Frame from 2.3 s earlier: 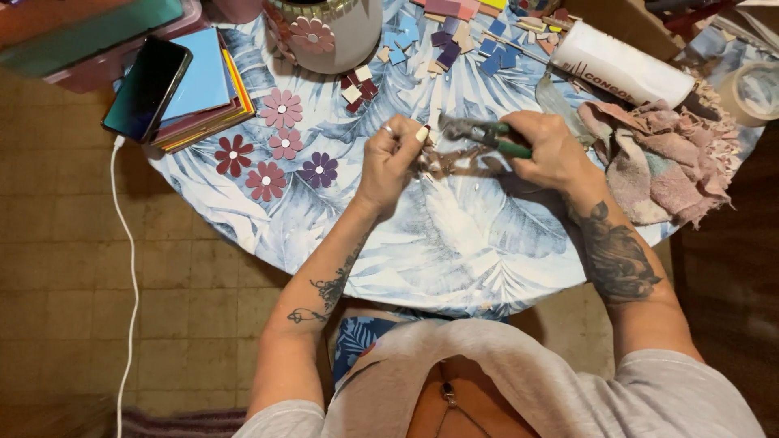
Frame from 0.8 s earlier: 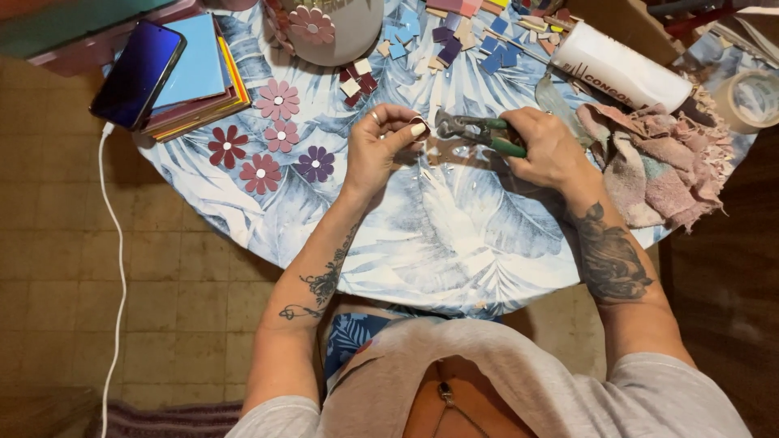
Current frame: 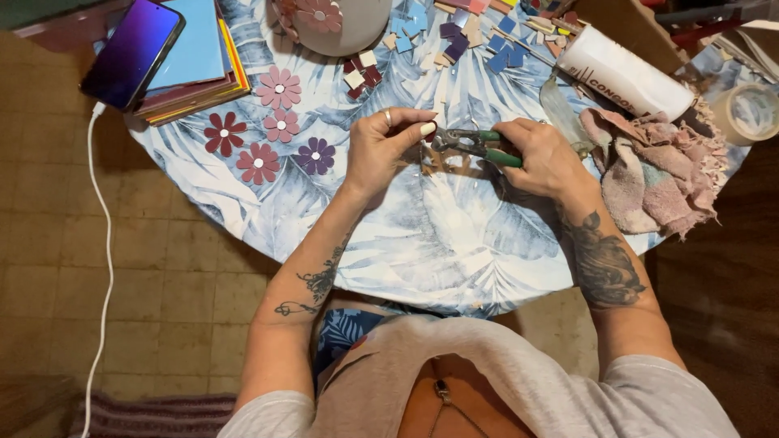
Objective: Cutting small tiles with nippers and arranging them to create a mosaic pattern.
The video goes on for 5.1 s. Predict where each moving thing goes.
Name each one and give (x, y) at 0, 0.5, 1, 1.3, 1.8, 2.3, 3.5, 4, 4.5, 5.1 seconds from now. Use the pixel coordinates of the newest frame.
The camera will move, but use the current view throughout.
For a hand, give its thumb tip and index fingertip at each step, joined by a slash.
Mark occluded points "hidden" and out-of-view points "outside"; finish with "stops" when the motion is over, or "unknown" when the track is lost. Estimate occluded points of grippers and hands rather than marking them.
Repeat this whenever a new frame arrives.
green-handled tile nippers: (475, 144) (477, 146) (477, 146) (476, 144) (478, 145) (478, 144) (478, 146) (475, 145) (493, 118) (502, 111)
left hand: (434, 126)/(432, 111) (434, 129)/(434, 114) (429, 132)/(423, 148) (426, 128)/(425, 148) (428, 128)/(426, 152) (429, 128)/(426, 151) (432, 131)/(427, 153) (427, 128)/(427, 152) (432, 132)/(421, 145) (421, 146)/(428, 103)
right hand: (494, 156)/(493, 132) (495, 155)/(494, 140) (496, 156)/(495, 141) (497, 159)/(493, 135) (496, 155)/(496, 139) (495, 157)/(495, 136) (492, 156)/(497, 148) (491, 155)/(492, 140) (512, 143)/(509, 117) (515, 132)/(515, 108)

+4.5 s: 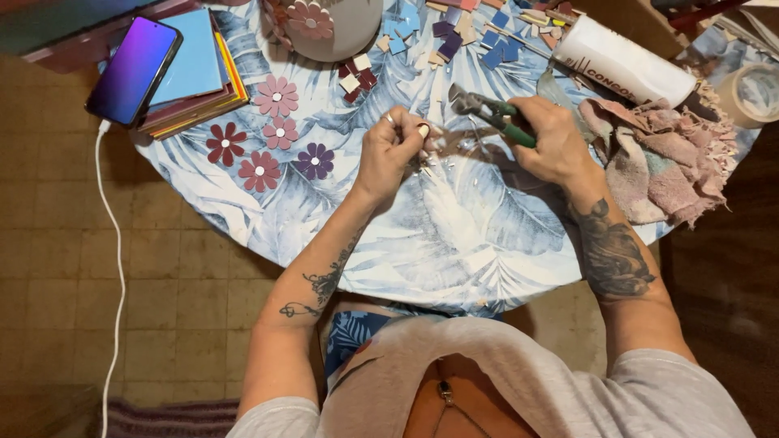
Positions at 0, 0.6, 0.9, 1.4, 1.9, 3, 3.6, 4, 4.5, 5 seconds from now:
green-handled tile nippers: (491, 113) (499, 105) (496, 105) (494, 106) (487, 116) (474, 132) (477, 138) (478, 139) (481, 141) (479, 134)
left hand: (427, 130)/(417, 144) (418, 145)/(423, 101) (417, 144)/(424, 104) (427, 136)/(428, 116) (423, 128)/(418, 115) (428, 124)/(425, 108) (428, 129)/(427, 111) (429, 129)/(429, 112) (432, 132)/(431, 115) (422, 137)/(425, 121)
right hand: (510, 137)/(507, 111) (512, 126)/(512, 101) (512, 129)/(511, 103) (512, 130)/(510, 104) (509, 137)/(505, 107) (498, 153)/(494, 117) (496, 151)/(494, 128) (498, 151)/(494, 130) (502, 149)/(500, 135) (503, 154)/(494, 125)

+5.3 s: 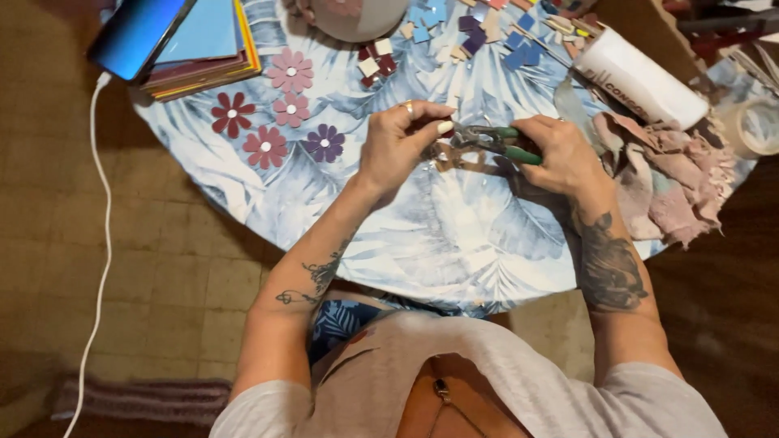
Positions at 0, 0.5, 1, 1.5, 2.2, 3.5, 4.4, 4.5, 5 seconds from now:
green-handled tile nippers: (493, 139) (493, 142) (492, 144) (493, 144) (495, 146) (501, 122) (500, 124) (500, 123) (507, 118)
petal-shaped maroon tile: (448, 128) (448, 131) (449, 132) (449, 133) (450, 133) (209, 171) (257, 190) stops
left hand: (448, 129)/(453, 113) (453, 130)/(456, 113) (456, 132)/(458, 117) (454, 131)/(458, 117) (454, 133)/(459, 116) (204, 181)/(191, 173) (252, 220)/(224, 199) (255, 219)/(225, 198) (242, 208)/(225, 206)
right hand: (515, 157)/(510, 129) (512, 154)/(512, 135) (513, 157)/(511, 136) (513, 156)/(510, 137) (513, 156)/(515, 145) (524, 147)/(521, 110) stops

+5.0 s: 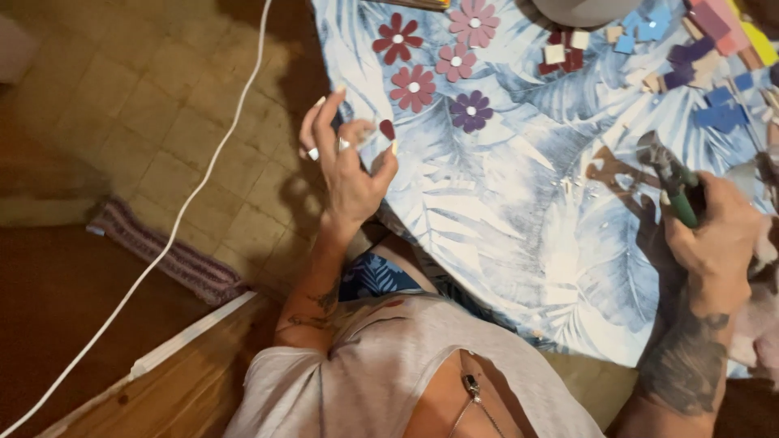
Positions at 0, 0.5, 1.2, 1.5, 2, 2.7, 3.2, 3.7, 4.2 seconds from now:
green-handled tile nippers: (668, 174) outside outside outside outside outside outside outside outside
left hand: (390, 142)/(372, 132) (550, 233)/(570, 162) (676, 257)/(707, 215) (670, 219)/(676, 150) (670, 166)/(666, 113) (670, 159)/(678, 107) (682, 177)/(704, 135) (663, 299)/(683, 277) (642, 290)/(640, 226)
right hand: (668, 207)/(691, 174) outside outside outside outside outside outside outside outside

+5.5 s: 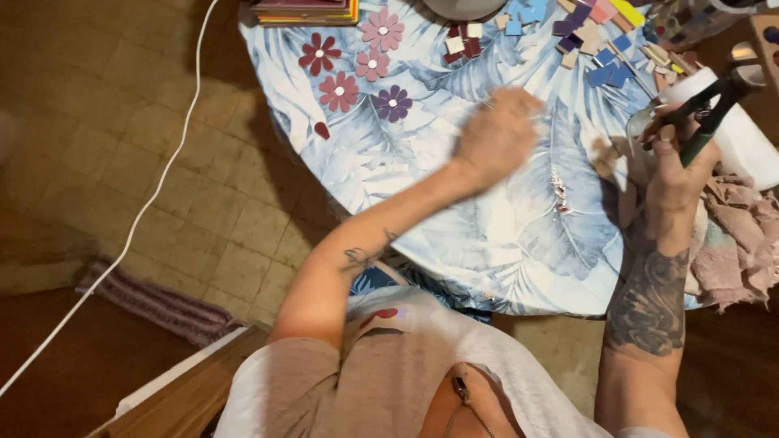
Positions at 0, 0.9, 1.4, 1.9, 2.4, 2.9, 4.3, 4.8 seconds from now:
green-handled tile nippers: (710, 109) (674, 112) (677, 111) (665, 122) (632, 134) (585, 138) (586, 146) (593, 139)
square maroon tile with cream back: (454, 45) (455, 45) (505, 72) (547, 112) (549, 115) (542, 98) (554, 110) (549, 106)
left hand: (523, 128)/(536, 111) (455, 57)/(443, 36) (500, 75)/(504, 64) (551, 114)/(554, 108) (555, 120)/(559, 119) (537, 95)/(540, 83) (542, 90)/(561, 85) (544, 104)/(562, 82)
right hand: (662, 124)/(661, 113) (631, 142)/(635, 117) (637, 138)/(632, 120) (635, 147)/(630, 130) (607, 161)/(610, 137) (601, 166)/(613, 141) (601, 163)/(610, 154) (603, 166)/(612, 136)

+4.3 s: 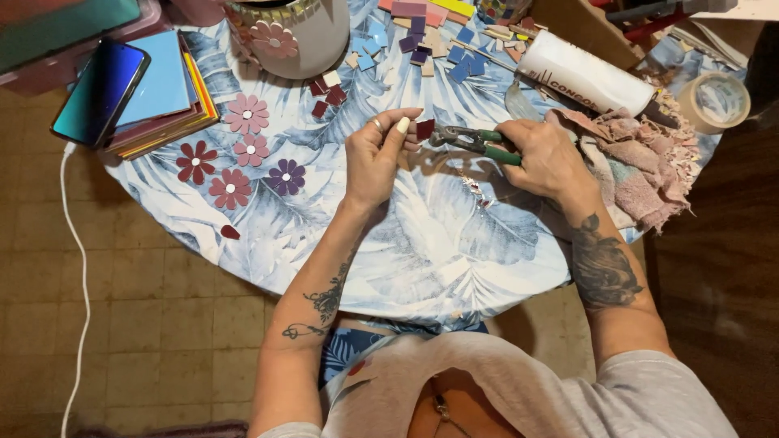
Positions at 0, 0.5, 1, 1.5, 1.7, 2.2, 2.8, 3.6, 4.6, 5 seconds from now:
left hand: (401, 121)/(415, 110) (411, 130)/(416, 106) (411, 129)/(408, 106) (412, 129)/(409, 103) (412, 130)/(408, 105) (409, 131)/(405, 103) (406, 129)/(400, 99) (419, 131)/(419, 114) (412, 134)/(416, 119) (413, 134)/(418, 122)
right hand: (494, 152)/(498, 140) (495, 156)/(490, 126) (502, 149)/(498, 119) (501, 151)/(495, 120) (502, 154)/(495, 122) (499, 153)/(494, 122) (498, 154)/(493, 122) (492, 158)/(493, 129) (487, 151)/(490, 127) (489, 152)/(492, 134)

